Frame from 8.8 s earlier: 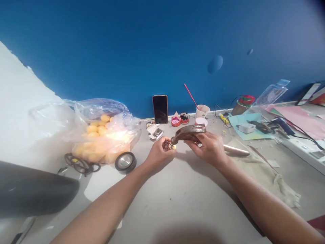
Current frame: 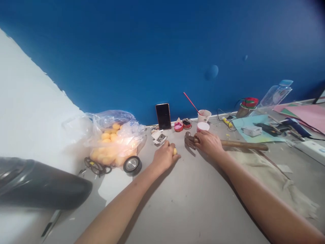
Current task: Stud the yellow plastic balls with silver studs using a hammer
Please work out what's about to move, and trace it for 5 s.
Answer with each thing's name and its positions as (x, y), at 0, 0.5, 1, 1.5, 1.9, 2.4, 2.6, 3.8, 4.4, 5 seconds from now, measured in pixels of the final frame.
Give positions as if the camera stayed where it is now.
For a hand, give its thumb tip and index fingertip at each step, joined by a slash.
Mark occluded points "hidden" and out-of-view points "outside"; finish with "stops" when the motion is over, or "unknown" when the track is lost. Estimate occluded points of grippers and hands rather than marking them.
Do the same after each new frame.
claw hammer with wooden handle: (221, 144) (218, 145) (217, 145) (216, 145) (217, 145) (217, 146) (215, 147) (199, 143) stops
yellow ball with silver studs: (174, 152) (165, 153) (164, 149) (166, 150) (164, 154) (166, 147) (170, 148) (171, 150) stops
left hand: (178, 155)/(176, 151) (169, 143)/(167, 150) (167, 142)/(166, 147) (166, 143)/(168, 146) (168, 146)/(168, 149) (173, 149)/(169, 140) (174, 152)/(172, 145) (176, 155)/(174, 145) (174, 155)/(173, 148) (175, 156)/(174, 149)
right hand: (197, 141)/(196, 140) (194, 143)/(196, 143) (194, 143)/(196, 143) (195, 143)/(196, 143) (194, 143)/(196, 142) (194, 140)/(194, 139) (192, 140)/(195, 140) (187, 143)/(192, 143) stops

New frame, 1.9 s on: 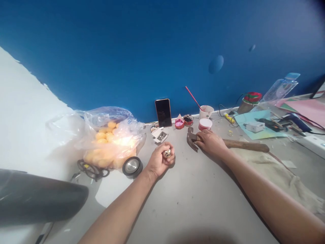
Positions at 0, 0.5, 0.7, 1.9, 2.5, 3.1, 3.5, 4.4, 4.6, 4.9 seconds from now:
claw hammer with wooden handle: (223, 143) (224, 144) (222, 145) (210, 142) (210, 145) (209, 143) (209, 144) (209, 145) (210, 142) (211, 142)
yellow ball with silver studs: (167, 153) (168, 145) (172, 147) (174, 149) (173, 150) (175, 150) (174, 150) (172, 148) stops
left hand: (171, 145)/(171, 148) (177, 149)/(172, 139) (177, 151)/(175, 143) (180, 155)/(177, 144) (177, 154)/(176, 147) (178, 156)/(177, 148) (180, 155)/(179, 146) (179, 154)/(175, 142) stops
right hand: (197, 140)/(198, 140) (197, 137)/(197, 136) (195, 138)/(198, 138) (192, 142)/(197, 141) (192, 144)/(194, 142) (193, 143)/(196, 141) stops

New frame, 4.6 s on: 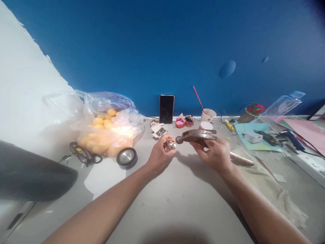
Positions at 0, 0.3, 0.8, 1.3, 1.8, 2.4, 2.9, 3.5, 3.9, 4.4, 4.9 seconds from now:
claw hammer with wooden handle: (210, 144) (211, 144) (211, 148) (225, 146) (224, 151) (216, 153) stops
left hand: (174, 152)/(173, 140) (173, 152)/(175, 141) (173, 152)/(172, 137) (174, 145)/(169, 137) (168, 137)/(170, 139) (175, 144)/(177, 145) (169, 137)/(173, 143) (172, 138)/(176, 143) (171, 138)/(177, 143) (172, 142)/(175, 144) (173, 142)/(175, 145)
right hand: (192, 142)/(195, 140) (192, 142)/(195, 140) (190, 144)/(192, 142) (198, 143)/(197, 141) (195, 140)/(193, 138) (176, 131)/(177, 135) (160, 135)/(160, 131) (164, 130)/(164, 130) (165, 127)/(164, 132) (161, 133)/(160, 129) (159, 134)/(157, 132)

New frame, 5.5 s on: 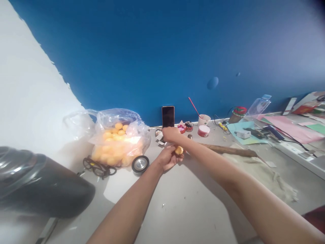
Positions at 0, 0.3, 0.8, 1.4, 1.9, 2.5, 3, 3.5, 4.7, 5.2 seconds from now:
small silver stud: hidden hidden hidden hidden hidden hidden (165, 134) (185, 144) (186, 143) (184, 145)
right hand: (166, 138)/(164, 135) (166, 139)/(165, 136) (166, 140)/(164, 137) (165, 137)/(166, 139) (162, 136)/(164, 137) (161, 136)/(163, 138) (168, 135)/(166, 137) (184, 142)/(186, 143) (188, 144)/(187, 144) (187, 146)/(186, 146)

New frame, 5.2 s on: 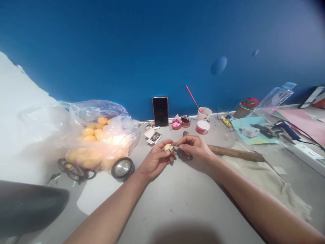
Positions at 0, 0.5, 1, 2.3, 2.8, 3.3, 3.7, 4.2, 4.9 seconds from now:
left hand: (173, 153)/(173, 142) (172, 154)/(171, 144) (173, 153)/(170, 143) (173, 152)/(170, 142) (174, 152)/(170, 143) (176, 152)/(170, 144) (177, 152)/(174, 143) stops

